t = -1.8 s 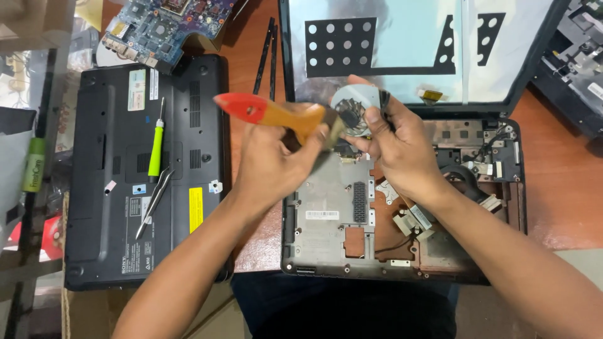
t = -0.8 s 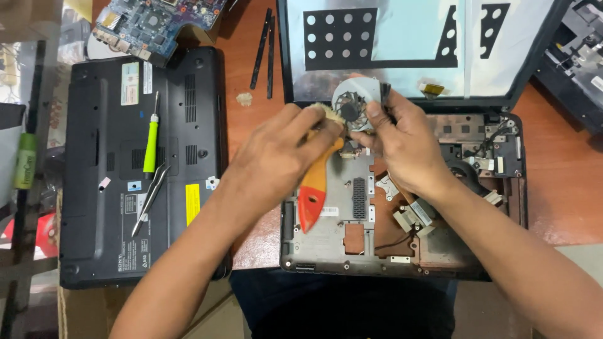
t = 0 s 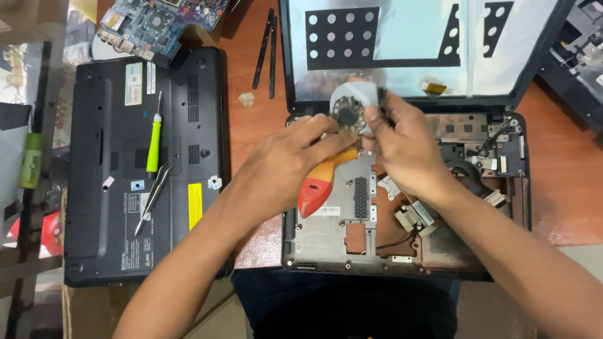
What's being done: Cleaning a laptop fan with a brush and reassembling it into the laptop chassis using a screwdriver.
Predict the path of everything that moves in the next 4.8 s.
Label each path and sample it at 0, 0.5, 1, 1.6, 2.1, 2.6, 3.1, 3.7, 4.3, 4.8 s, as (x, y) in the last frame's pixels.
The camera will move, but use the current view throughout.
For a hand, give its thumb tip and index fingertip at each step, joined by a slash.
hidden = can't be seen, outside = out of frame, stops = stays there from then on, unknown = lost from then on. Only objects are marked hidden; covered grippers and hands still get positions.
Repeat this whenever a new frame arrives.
orange paintbrush with red-tipped handle: (327, 168) (316, 143) (314, 133) (310, 139) (332, 147) (320, 130) (299, 121) (298, 123) (303, 130) (312, 137)
silver laptop cooling fan: (354, 107) (354, 109) (353, 109) (351, 110) (350, 111) (349, 110) (351, 104) (345, 110) (351, 108) (346, 118)
left hand: (297, 157)/(352, 134) (325, 137)/(338, 122) (313, 129)/(336, 120) (325, 142)/(335, 120) (327, 150)/(340, 139) (325, 143)/(326, 136) (323, 134)/(331, 118) (323, 146)/(295, 168) (316, 147)/(308, 160) (319, 151)/(302, 152)
right hand: (366, 109)/(353, 92) (363, 111)/(349, 101) (359, 114)/(346, 96) (363, 113)/(346, 111) (363, 113)/(348, 111) (358, 117)/(346, 96) (363, 117)/(351, 88) (358, 120)/(343, 88) (364, 113)/(351, 83) (357, 121)/(344, 108)

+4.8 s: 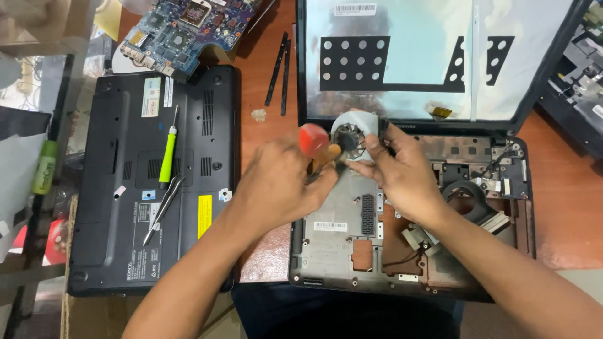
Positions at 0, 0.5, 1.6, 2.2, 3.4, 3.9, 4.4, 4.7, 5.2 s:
orange paintbrush with red-tipped handle: (324, 153) (325, 156) (323, 152) (319, 144) (316, 136) (325, 150) (356, 175) (332, 162) (330, 178)
silver laptop cooling fan: (356, 136) (355, 138) (356, 139) (365, 135) (372, 133) (380, 137) (391, 122) (377, 127) (369, 136)
left hand: (330, 167)/(314, 167) (334, 167)/(327, 160) (330, 171)/(296, 187) (327, 162)/(337, 145) (322, 159)/(303, 166) (326, 173)/(304, 178) (342, 163)/(354, 168) (339, 168)/(349, 142) (345, 164)/(348, 154)
right hand: (368, 139)/(353, 127) (362, 140)/(349, 126) (364, 141)/(351, 136) (371, 134)/(362, 126) (378, 135)/(358, 145) (385, 135)/(363, 153) (412, 133)/(403, 124) (380, 126)/(370, 122) (379, 132)/(372, 142)

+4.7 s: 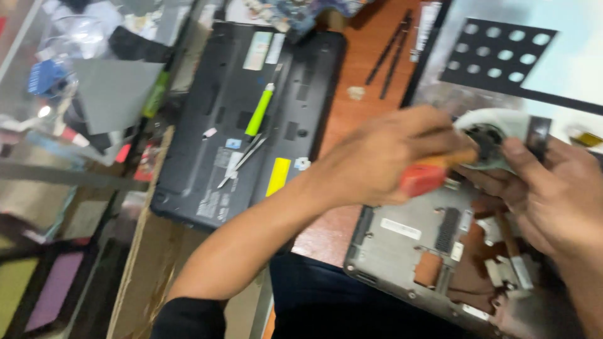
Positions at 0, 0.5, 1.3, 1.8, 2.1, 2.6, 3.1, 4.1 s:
orange paintbrush with red-tipped handle: (443, 164) (433, 182) (435, 161) (428, 149) (403, 123) (404, 112) (375, 83) (434, 200)
silver laptop cooling fan: (497, 139) (484, 147) (483, 148) (478, 147) (478, 148) (476, 147) (475, 145) (503, 120)
left hand: (451, 173)/(472, 147) (455, 171)/(465, 161) (451, 162)/(463, 152) (455, 172)/(458, 153) (440, 144)/(438, 127) (448, 150)/(454, 135) (431, 110)/(429, 99) (470, 184)/(496, 148)
right hand: (504, 139)/(486, 132) (500, 146)/(484, 155) (496, 152)/(473, 153) (498, 149)/(475, 153) (495, 151)/(466, 154) (490, 154)/(459, 148) (493, 154)/(467, 157) (507, 144)/(487, 136)

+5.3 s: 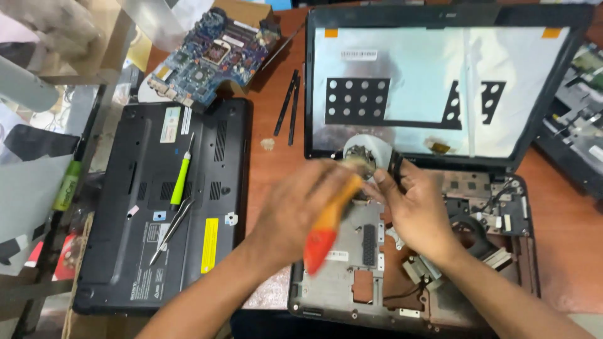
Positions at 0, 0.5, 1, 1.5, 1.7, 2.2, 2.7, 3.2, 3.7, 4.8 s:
orange paintbrush with red-tipped handle: (337, 207) (298, 151) (292, 153) (254, 141) (298, 168) (299, 174) (316, 201) (340, 213) (316, 182) (260, 167)
silver laptop cooling fan: (368, 157) (361, 171) (347, 179) (356, 179) (356, 186) (344, 204) (345, 211) (345, 200) (349, 208) (347, 184)
left hand: (361, 203)/(359, 164) (318, 180)/(336, 169) (330, 180)/(342, 165) (263, 140)/(304, 137) (333, 175)/(328, 158) (328, 178)/(326, 176) (339, 215)/(334, 200) (347, 223)/(349, 215) (336, 202)/(331, 204) (306, 168)/(312, 164)
right hand: (370, 171)/(360, 161) (370, 187)/(363, 149) (365, 199)/(380, 145) (366, 182)/(362, 155) (355, 187)/(350, 156) (353, 200)/(340, 176) (353, 222)/(335, 181) (359, 222)/(343, 179) (352, 217)/(344, 174) (361, 203)/(353, 163)

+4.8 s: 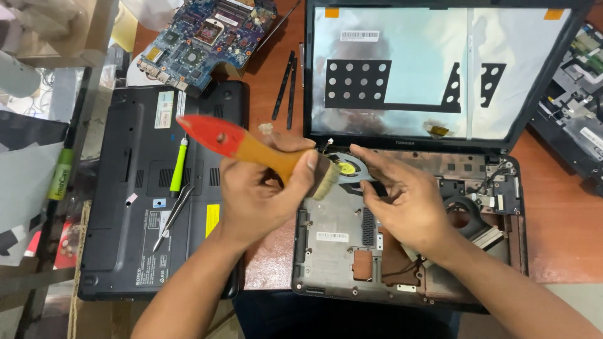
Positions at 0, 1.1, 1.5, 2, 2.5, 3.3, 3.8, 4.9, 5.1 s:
orange paintbrush with red-tipped handle: (264, 155) (289, 173) (310, 241) (323, 223) (330, 212) (300, 195) (328, 197) (331, 182) (328, 172)
silver laptop cooling fan: (348, 169) (351, 174) (365, 171) (360, 168) (362, 166) (376, 152) (371, 158) (391, 131) (403, 127)
left hand: (310, 155)/(316, 152) (331, 163)/(332, 133) (361, 216)/(359, 202) (373, 230)/(363, 187) (382, 210)/(369, 186) (338, 170)/(331, 154) (349, 181)/(350, 149) (318, 200)/(314, 212) (335, 186)/(311, 209)
right hand: (361, 188)/(354, 148) (358, 187)/(356, 156) (352, 188)/(365, 158) (356, 187)/(367, 168) (344, 205)/(372, 165) (373, 165)/(396, 150) (361, 175)/(367, 152) (382, 144)/(395, 121) (396, 134)/(404, 111)

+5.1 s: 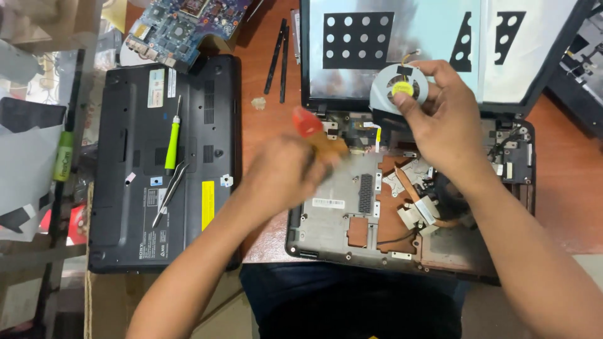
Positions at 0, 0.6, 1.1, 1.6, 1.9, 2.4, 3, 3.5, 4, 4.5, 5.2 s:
orange paintbrush with red-tipped handle: (322, 143) (178, 142) (183, 144) (354, 91) (352, 90) (521, 114) (362, 76) (199, 184) (210, 183) stops
silver laptop cooling fan: (399, 91) (499, 74) (507, 136) (466, 245) (464, 248) (440, 252) (488, 237) (541, 209) (510, 198) (457, 191) (454, 215)
copper heatsink assembly with black fan housing: (429, 212) (429, 212) (429, 212) (429, 212) (429, 212) (429, 212) (429, 212) (429, 212) (429, 212) (429, 212) (405, 221)
left hand: (330, 158)/(306, 181) (199, 155)/(180, 182) (232, 163)/(209, 144) (311, 92)/(328, 77) (351, 111)/(347, 93) (484, 136)/(504, 121) (356, 98)/(337, 85) (197, 192)/(205, 182) (216, 191)/(200, 181) (419, 223)/(405, 166) (418, 242)/(398, 170)
right hand: (392, 99)/(401, 74) (490, 61)/(502, 49) (498, 126)/(516, 111) (468, 238)/(472, 225) (446, 246)/(452, 231) (403, 262)/(433, 235) (457, 247)/(496, 214) (533, 207)/(515, 246) (516, 198)/(534, 177) (466, 188)/(478, 179) (467, 200)/(458, 182)

